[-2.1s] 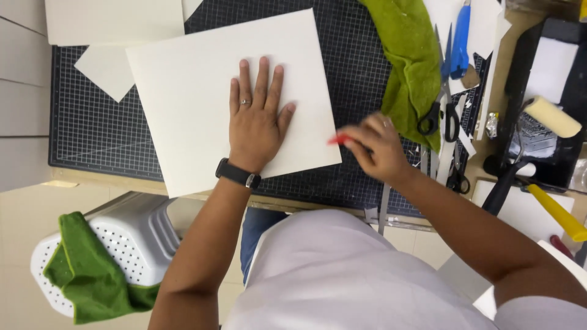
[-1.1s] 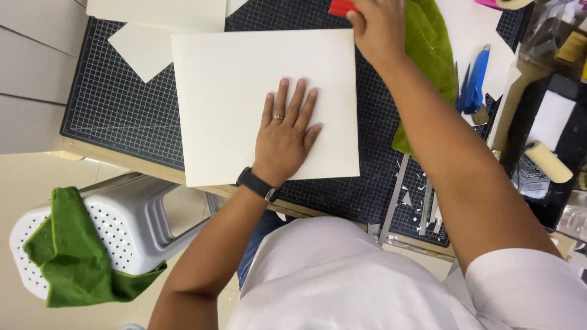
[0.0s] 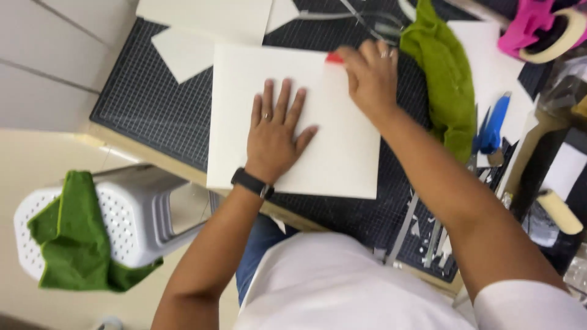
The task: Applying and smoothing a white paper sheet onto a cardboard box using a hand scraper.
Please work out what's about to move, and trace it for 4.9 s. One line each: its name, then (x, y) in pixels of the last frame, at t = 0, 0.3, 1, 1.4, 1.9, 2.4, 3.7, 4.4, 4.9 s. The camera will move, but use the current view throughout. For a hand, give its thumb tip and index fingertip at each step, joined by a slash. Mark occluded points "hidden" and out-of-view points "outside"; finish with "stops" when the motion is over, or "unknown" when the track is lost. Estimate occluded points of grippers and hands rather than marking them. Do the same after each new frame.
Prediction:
red plastic scraper: (335, 58) (321, 48) (291, 57) (272, 52) (241, 56) (230, 51) (368, 124) (244, 171) (321, 186)
white paper-covered box: (295, 121) (295, 115) (294, 119) (295, 122) (296, 126) (297, 123) (286, 124) (286, 134) (281, 133)
left hand: (317, 128)/(303, 89) (317, 127)/(303, 90) (317, 126)/(300, 88) (316, 128)/(299, 90) (314, 127)/(297, 93) (309, 124)/(298, 95) (240, 119)/(242, 88) (241, 120)/(245, 91) (240, 123)/(243, 93)
right hand: (348, 63)/(337, 52) (339, 62)/(325, 48) (303, 60)/(293, 50) (290, 54)/(275, 44) (258, 52)/(240, 38) (247, 48)/(231, 34) (361, 137)/(367, 124) (263, 192)/(249, 168) (322, 202)/(318, 183)

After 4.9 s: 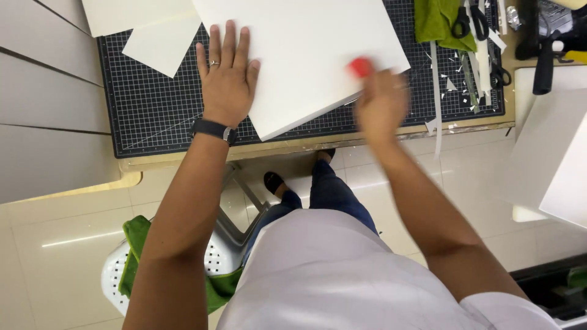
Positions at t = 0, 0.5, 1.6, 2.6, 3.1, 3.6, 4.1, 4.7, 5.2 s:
red plastic scraper: (360, 68) (403, 53) (446, 36) outside outside outside outside (404, 7) outside
white paper-covered box: (298, 44) (298, 41) (307, 25) (312, 15) stops
left hand: (257, 58)/(244, 26) (258, 59)/(245, 25) (390, 61)/(400, 31) (346, 11)/outside (346, 11)/outside (351, 5)/outside (358, 4)/outside stops
right hand: (369, 83)/(357, 66) (399, 70)/(403, 54) (441, 40)/(451, 21) outside outside outside outside outside outside

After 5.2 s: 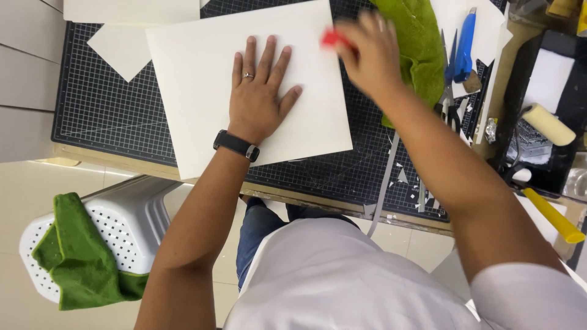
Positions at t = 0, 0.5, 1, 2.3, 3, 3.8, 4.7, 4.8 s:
red plastic scraper: (334, 39) (375, 105) hidden (239, 26) (230, 73) (174, 68) (138, 98) (153, 103)
white paper-covered box: (251, 87) (249, 86) (245, 88) (224, 86) (221, 92) (213, 93) (195, 98) (198, 93)
left hand: (301, 88)/(288, 48) (348, 179)/(358, 143) (281, 116)/(271, 78) (224, 111)/(195, 73) (223, 113)/(195, 76) (152, 107)/(119, 85) (136, 123)/(137, 101) (140, 123)/(139, 100)
right hand: (338, 43)/(335, 36) (374, 121)/(371, 100) unknown

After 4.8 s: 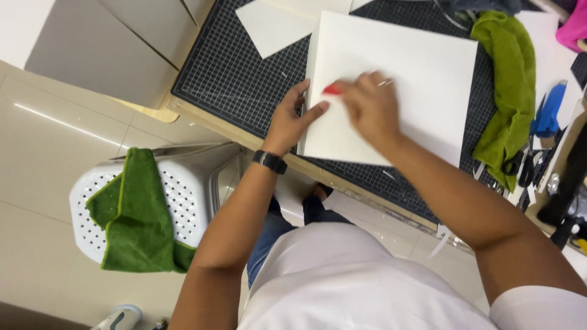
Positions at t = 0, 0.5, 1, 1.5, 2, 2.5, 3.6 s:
red plastic scraper: (332, 90) (392, 118) (311, 150) (309, 142) (319, 82) (302, 75) (338, 136)
white paper-covered box: (391, 93) (388, 97) (392, 101) (388, 96) (382, 97) (373, 95) (392, 93)
left hand: (327, 106)/(309, 83) (323, 110)/(308, 86) (325, 110)/(313, 87) (324, 110)/(313, 86) (314, 137)/(303, 112) (305, 137)/(300, 114) (314, 165)/(301, 119)
right hand: (344, 93)/(334, 87) (387, 128)/(384, 117) (335, 158)/(319, 144) (332, 143)/(315, 141) (330, 87)/(322, 79) (319, 71)/(305, 63) (339, 141)/(343, 121)

